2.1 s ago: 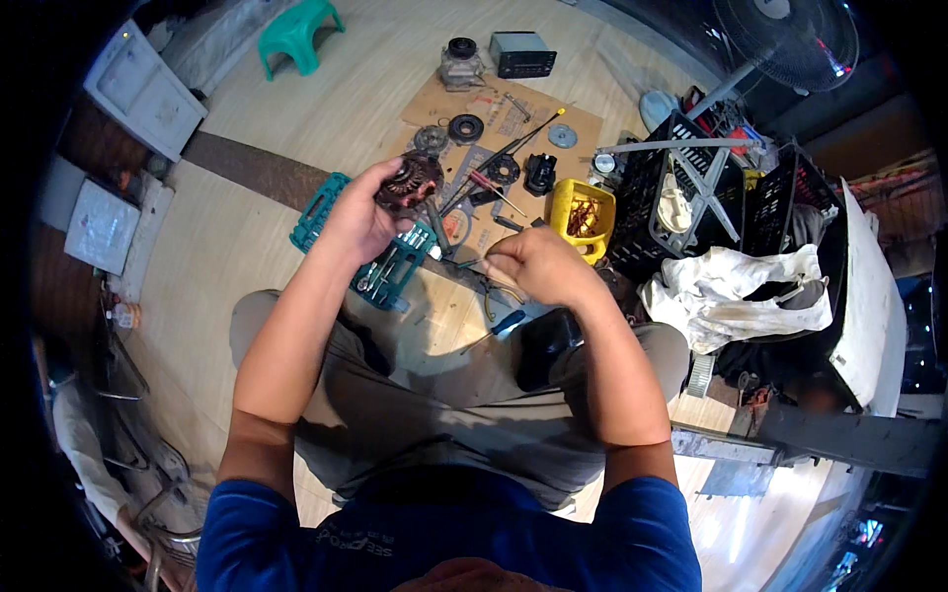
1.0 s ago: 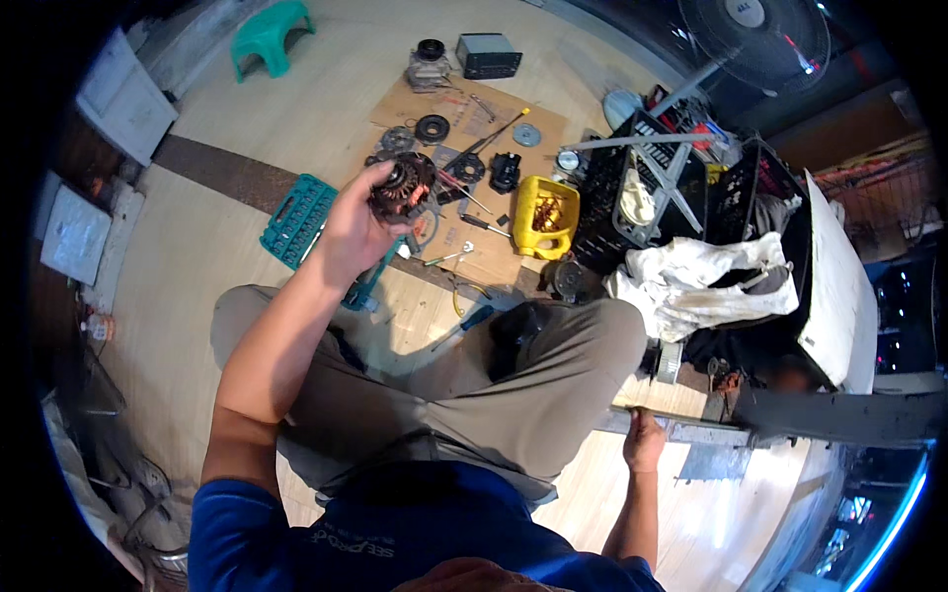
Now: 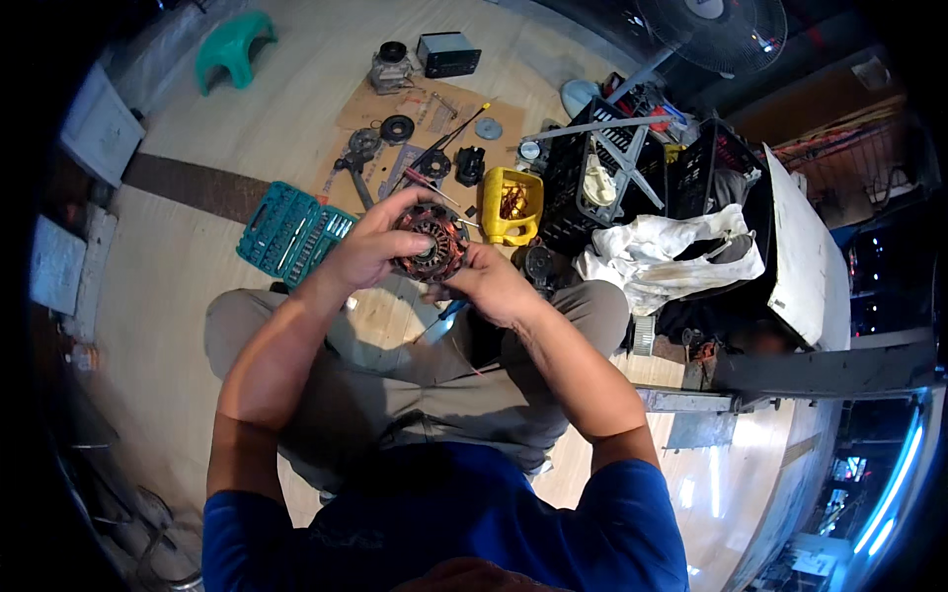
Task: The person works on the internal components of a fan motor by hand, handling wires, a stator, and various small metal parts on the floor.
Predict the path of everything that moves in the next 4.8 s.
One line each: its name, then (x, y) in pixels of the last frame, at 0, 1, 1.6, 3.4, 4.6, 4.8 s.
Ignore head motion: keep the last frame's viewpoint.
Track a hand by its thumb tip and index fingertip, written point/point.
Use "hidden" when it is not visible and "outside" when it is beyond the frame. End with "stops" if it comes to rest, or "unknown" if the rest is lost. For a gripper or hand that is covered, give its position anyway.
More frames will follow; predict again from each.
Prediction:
round motor stator with copper windings: (430, 241) (405, 226) (399, 252) (438, 251) (419, 257) (421, 244)
left hand: (421, 244)/(441, 203) (408, 229)/(402, 201) (397, 246)/(423, 223) (433, 243)/(442, 217) (407, 237)/(434, 222) (421, 233)/(424, 219)
right hand: (434, 274)/(420, 259) (467, 279)/(467, 277) (573, 252)/(567, 235) (493, 294)/(501, 258) (542, 262)/(542, 266) (571, 272)/(570, 262)

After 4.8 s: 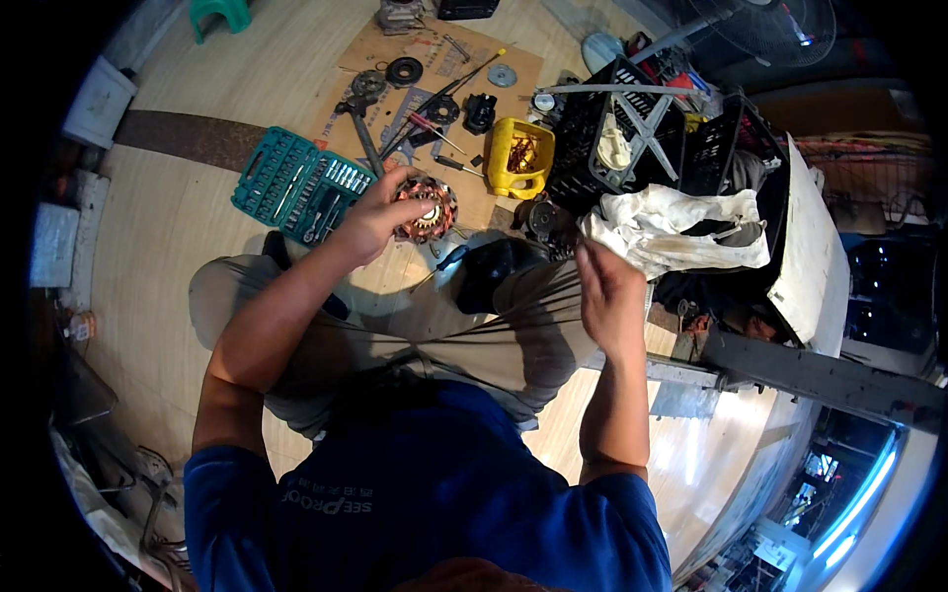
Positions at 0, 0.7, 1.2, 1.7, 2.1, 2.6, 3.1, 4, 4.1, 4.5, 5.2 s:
round motor stator with copper windings: (424, 209) (418, 227) (392, 173) (431, 201) (443, 195) (438, 211) (424, 217) (415, 196) (402, 185) (404, 205) (393, 168)
thin copper wire strand: hidden hidden hidden (508, 279) (526, 268) hidden hidden hidden hidden hidden hidden
left hand: (425, 199)/(429, 180) (408, 204)/(439, 192) (393, 155)/(397, 151) (420, 192)/(430, 163) (434, 199)/(436, 161) (433, 217)/(438, 172) (425, 224)/(433, 184) (427, 192)/(422, 174) (410, 174)/(410, 165) (391, 182)/(421, 165) (382, 144)/(402, 146)
right hand: (580, 256)/(579, 244) (617, 302)/(615, 295) (622, 357)/(624, 354) (629, 420)/(627, 428) (582, 448)/(601, 424) (498, 264)/(501, 231) (497, 234)/(486, 236) (583, 278)/(580, 265) (547, 333)/(542, 324) (626, 276)/(627, 269) (646, 397)/(647, 402)

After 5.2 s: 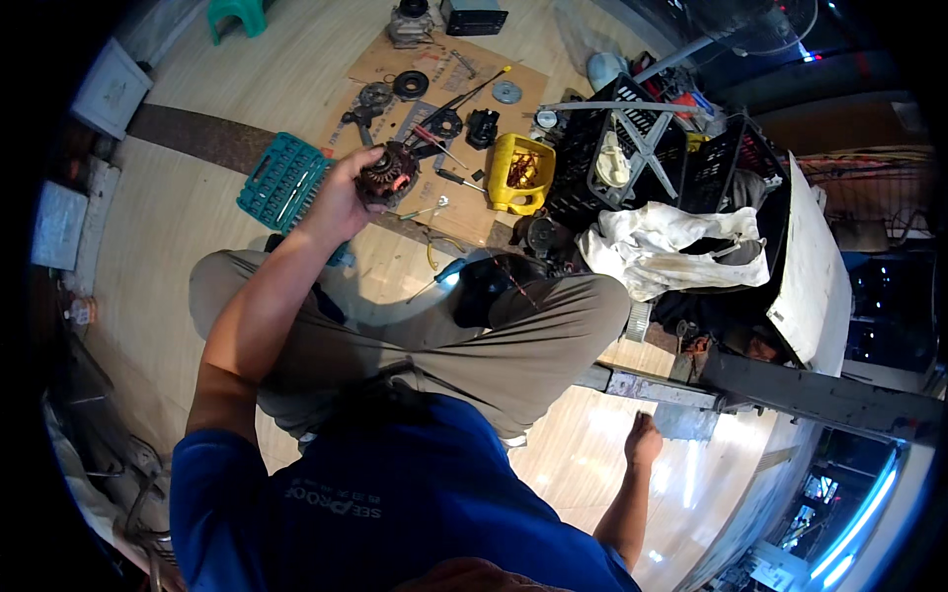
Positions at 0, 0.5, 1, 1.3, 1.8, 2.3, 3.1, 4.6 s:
round motor stator with copper windings: (387, 175) (430, 206) (428, 210) (423, 220) (411, 210) (411, 230) (394, 186) (424, 252)
left hand: (377, 151)/(396, 154) (421, 190)/(431, 173) (421, 201)/(432, 176) (412, 210)/(429, 182) (418, 207)/(416, 184) (415, 221)/(432, 199) (381, 164)/(398, 162) (427, 248)/(444, 223)
right hand: (639, 413)/(639, 418) (586, 461)/(597, 458) (624, 336)/(630, 320) (453, 249)/(445, 244) (467, 289)/(464, 287) (554, 234)/(555, 229) (612, 400)/(615, 401) (489, 264)/(480, 266)

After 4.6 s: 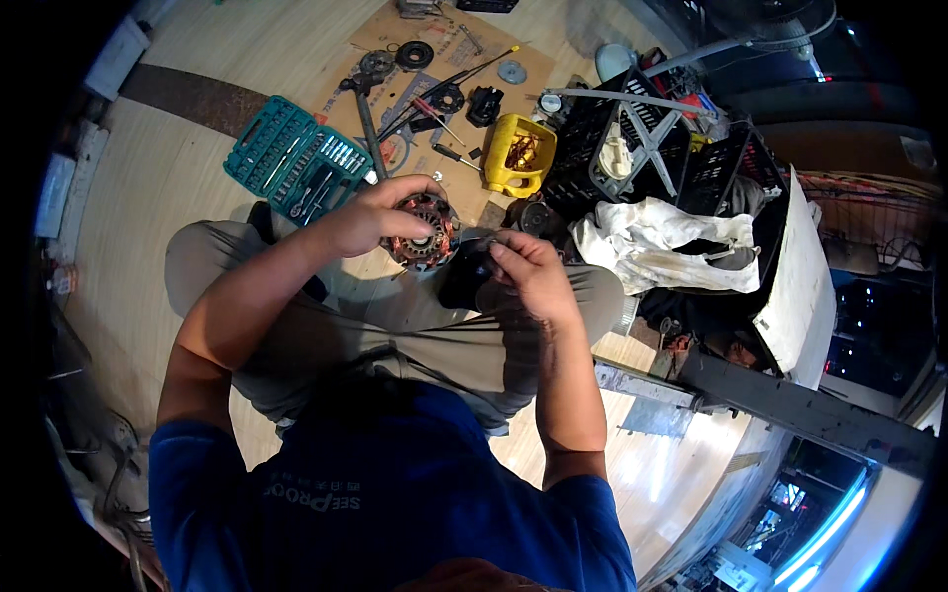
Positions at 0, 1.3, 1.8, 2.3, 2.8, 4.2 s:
round motor stator with copper windings: (424, 231) (404, 163) (422, 182) (418, 177) (416, 165) (436, 182)
thin copper wire strand: (474, 240) (486, 277) (490, 279) (495, 285) (491, 295) hidden
left hand: (428, 227)/(448, 201) (399, 138)/(411, 137) (422, 170)/(430, 153) (415, 153)/(424, 156) (415, 146)/(422, 142) (426, 162)/(438, 146)
right hand: (491, 249)/(480, 250) (550, 365)/(546, 355) (593, 382)/(590, 375) (575, 381)/(572, 374) (561, 401)/(558, 396) (474, 252)/(493, 219)

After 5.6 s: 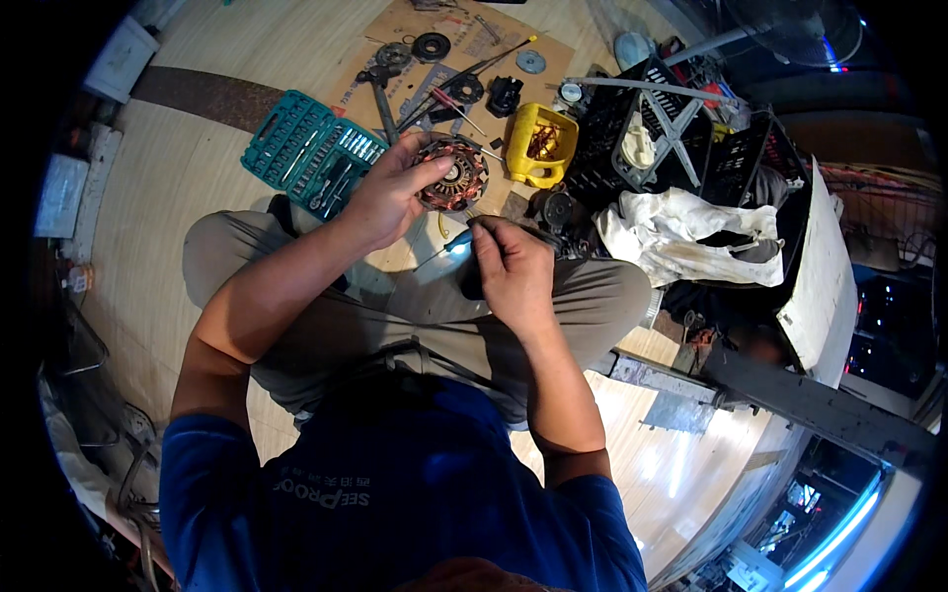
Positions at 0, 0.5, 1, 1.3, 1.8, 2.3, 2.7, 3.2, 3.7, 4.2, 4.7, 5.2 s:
round motor stator with copper windings: (450, 173) (445, 171) (449, 178) (452, 180) (452, 179) (473, 162) (465, 166) (459, 166) (448, 164) (435, 161) stops
thin copper wire strand: hidden hidden hidden (512, 289) (500, 271) hidden hidden hidden hidden hidden hidden hidden
left hand: (446, 159)/(455, 143) (435, 160)/(448, 137) (439, 174)/(451, 139) (444, 179)/(455, 142) (436, 136)/(457, 144) (436, 142)/(449, 141) (431, 149)/(446, 145) (426, 149)/(442, 146) (437, 154)/(455, 145) (407, 135)/(448, 141) stops
right hand: (478, 231)/(478, 224) (492, 250)/(493, 245) (503, 272)/(506, 267) (504, 226)/(500, 201) (477, 182)/(470, 171) (498, 165)/(491, 148) (492, 169)/(485, 154) (488, 174)/(483, 152) (480, 180)/(472, 152) (493, 172)/(480, 147) (549, 194)/(558, 166) (547, 272)/(570, 238)

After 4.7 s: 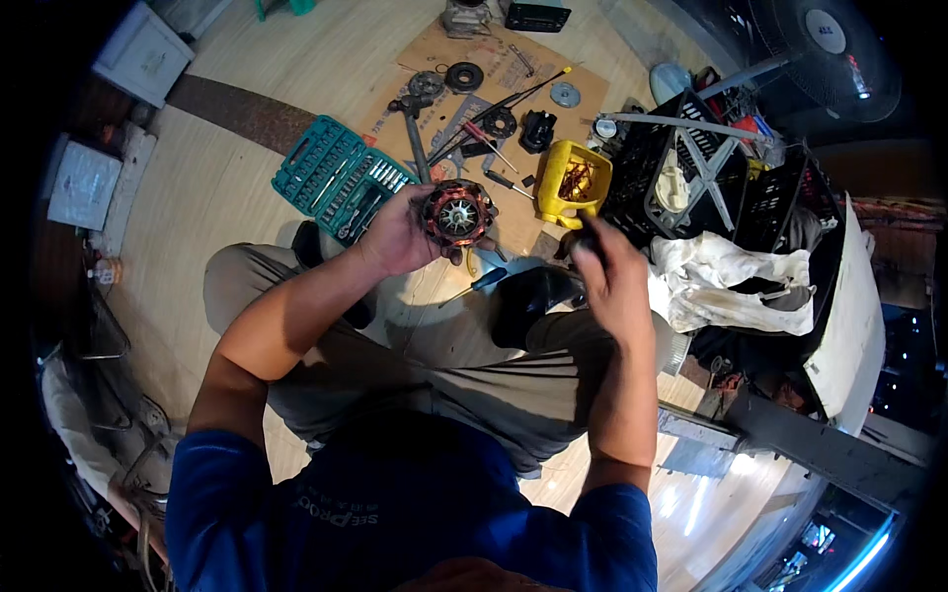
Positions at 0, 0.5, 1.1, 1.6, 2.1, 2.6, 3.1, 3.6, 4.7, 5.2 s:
round motor stator with copper windings: (456, 213) (454, 218) (447, 200) (444, 189) (439, 187) (439, 187) (434, 181) (436, 189) (479, 180) (470, 190)
left hand: (430, 182)/(484, 195) (424, 182)/(483, 198) (416, 167)/(470, 177) (414, 161)/(468, 169) (406, 159)/(461, 165) (404, 157)/(462, 162) (402, 153)/(456, 159) (405, 161)/(460, 164) (439, 180)/(470, 167) (431, 178)/(466, 177)
right hand: (574, 252)/(586, 221) (570, 326)/(596, 291) (567, 335)/(594, 305) (569, 337)/(596, 307) (568, 334)/(594, 301) (570, 335)/(595, 304) (569, 326)/(596, 296) (538, 294)/(546, 276) (500, 202)/(506, 187) (499, 206)/(503, 185)

